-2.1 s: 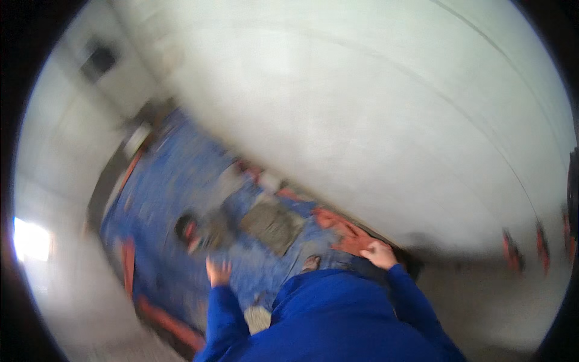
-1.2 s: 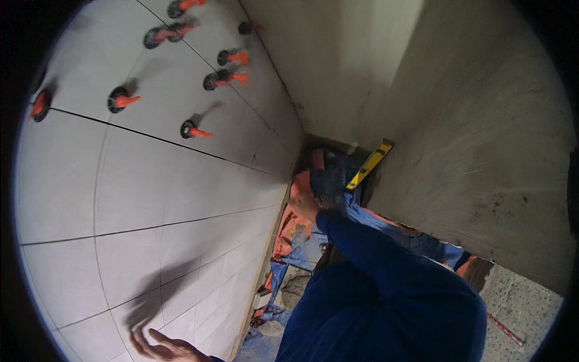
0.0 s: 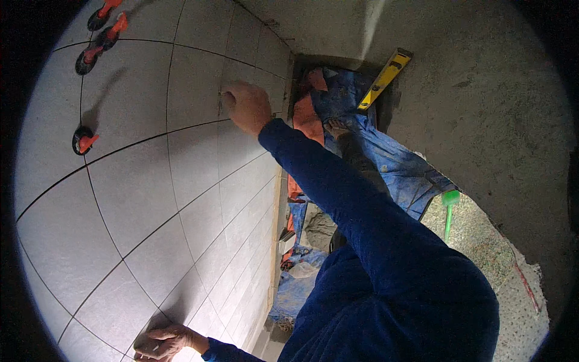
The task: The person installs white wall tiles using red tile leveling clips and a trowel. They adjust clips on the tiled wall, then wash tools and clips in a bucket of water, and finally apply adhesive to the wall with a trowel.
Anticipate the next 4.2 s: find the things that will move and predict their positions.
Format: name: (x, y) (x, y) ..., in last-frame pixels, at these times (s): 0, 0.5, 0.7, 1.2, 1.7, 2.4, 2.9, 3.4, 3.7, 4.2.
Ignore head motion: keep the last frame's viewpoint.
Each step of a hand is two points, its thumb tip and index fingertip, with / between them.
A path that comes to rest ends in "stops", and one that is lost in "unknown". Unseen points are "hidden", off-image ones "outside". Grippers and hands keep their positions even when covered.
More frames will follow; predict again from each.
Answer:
yellow utility knife: hidden hidden hidden (208, 95) (221, 95) (237, 96) (226, 80) (215, 66) (209, 57) (215, 32)
left hand: (149, 334)/(136, 351) (141, 320)/(127, 337) (137, 315)/(125, 333) (132, 304)/(118, 319) (127, 293)/(112, 306) (121, 277)/(105, 289) (117, 267)/(101, 279) (113, 258)/(99, 272) stops
right hand: (227, 102)/(227, 97) (220, 120)/(217, 111) (222, 102)/(217, 93) (209, 93)/(213, 93) (210, 100)/(214, 100) (204, 82)/(204, 78) (196, 80)/(199, 82) (192, 83)/(194, 85) (206, 58)/(212, 59) (215, 34)/(216, 32)

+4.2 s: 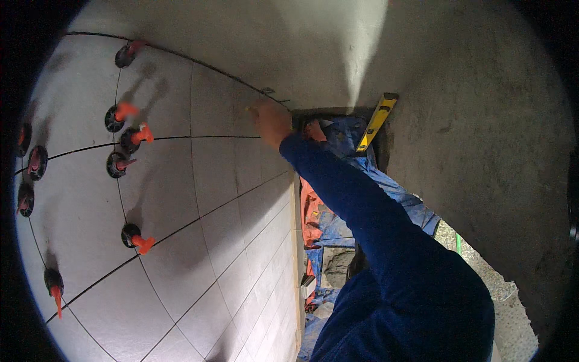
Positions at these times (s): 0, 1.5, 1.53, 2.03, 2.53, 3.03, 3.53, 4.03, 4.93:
yellow utility knife: (251, 110) (239, 133) (239, 132) (220, 89) (206, 162) (299, 275) (303, 258) (307, 243) hidden
left hand: outside outside outside outside outside (274, 310)/(255, 311) (299, 290)/(302, 283) (302, 300)/(299, 297) unknown
right hand: (252, 113)/(251, 109) (237, 115)/(240, 114) (236, 116)/(239, 114) (229, 94)/(236, 95) (211, 185)/(227, 189) (309, 282)/(301, 273) (301, 285)/(300, 277) (311, 241)/(310, 235) (302, 163)/(308, 156)

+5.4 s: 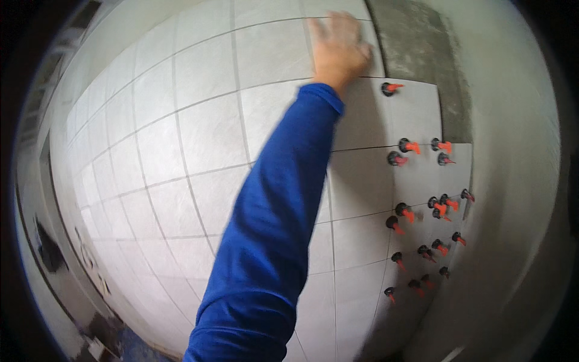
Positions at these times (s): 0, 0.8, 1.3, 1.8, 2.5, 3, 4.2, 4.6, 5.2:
left hand: (354, 41)/(341, 19) (325, 277)/(325, 252) (222, 268)/(195, 262) (190, 199)/(163, 190) outside outside outside outside (395, 318)/(400, 321)
right hand: (372, 361)/outside outside outside outside outside outside outside outside (404, 326)/(403, 328)

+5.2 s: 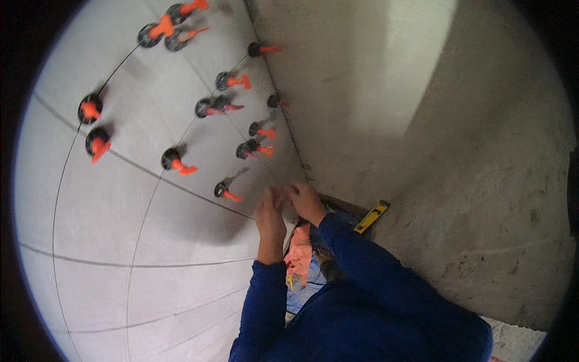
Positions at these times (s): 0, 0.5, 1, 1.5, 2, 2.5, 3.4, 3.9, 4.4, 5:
left hand: (266, 195)/(276, 189) (248, 152)/(263, 143) (250, 152)/(261, 144) (264, 156)/(275, 151) (248, 265)/(253, 257) (270, 338)/(274, 333) (280, 352)/(281, 347) (284, 359)/(285, 353) (287, 359)/(287, 354) (294, 354)/(295, 348)
right hand: (286, 189)/(287, 191) (265, 144)/(271, 152) (267, 146)/(265, 149) (268, 148)/(266, 161) (262, 157)/(267, 147) (260, 150)/(260, 142) (258, 148)/(260, 141) (261, 148)/(261, 139) (261, 153)/(260, 144) (262, 145)/(261, 149)

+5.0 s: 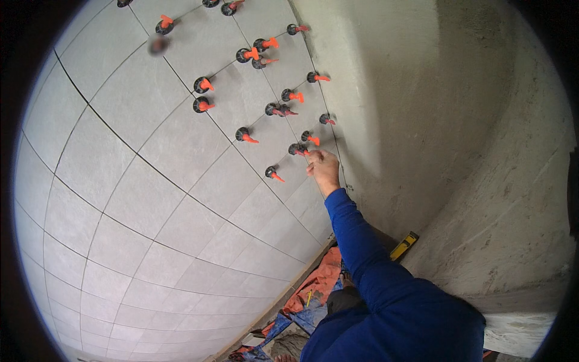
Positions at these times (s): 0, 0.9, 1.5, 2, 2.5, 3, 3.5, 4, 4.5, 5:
red and black tile leveling clip: (306, 152) (306, 151) (306, 150) (311, 151) (277, 267) hidden hidden hidden hidden hidden
left hand: (284, 356)/(288, 351) (281, 348)/(286, 344) (278, 347)/(282, 343) (276, 349)/(281, 344) (275, 322)/(281, 317) (274, 326)/(279, 323) outside outside outside outside
right hand: (311, 152)/(310, 156) (308, 154)/(312, 147) (311, 150)/(312, 152) (318, 152)/(317, 157) (279, 265)/(281, 268) (296, 301)/(296, 301) (333, 267)/(335, 268) (323, 268)/(327, 269) (347, 277)/(335, 264) (325, 360)/(318, 354)

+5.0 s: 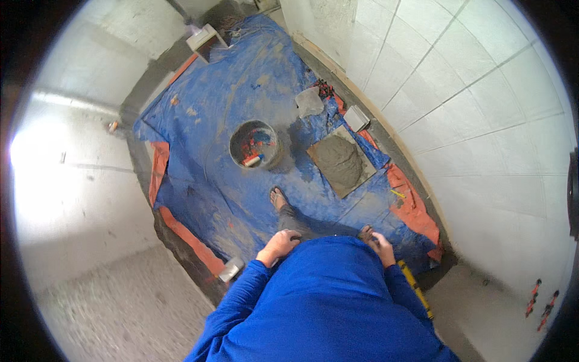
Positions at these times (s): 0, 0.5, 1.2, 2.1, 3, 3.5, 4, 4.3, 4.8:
bucket of water with tools: (255, 146) (255, 146) (255, 146) (256, 107) (259, 100) (260, 100) (259, 101) (259, 100) (261, 96)
clear plastic bag: (309, 102) (309, 102) (309, 102) (309, 102) (308, 92) (287, 56) (284, 64) stops
left hand: (299, 242)/(299, 235) (241, 218)/(240, 219) (223, 153)/(222, 154) (234, 105)/(234, 106) (238, 94)/(233, 97) (239, 94)/(235, 96) (237, 94)/(235, 97) (238, 94)/(235, 96) (242, 91)/(239, 87)
right hand: (369, 243)/(374, 233) (287, 199)/(291, 193) (252, 167)/(264, 165) (275, 112)/(281, 115) (304, 80)/(308, 78) (284, 50)/(286, 45) (308, 113)/(311, 108) (315, 112)/(319, 109) (279, 86)/(290, 81)

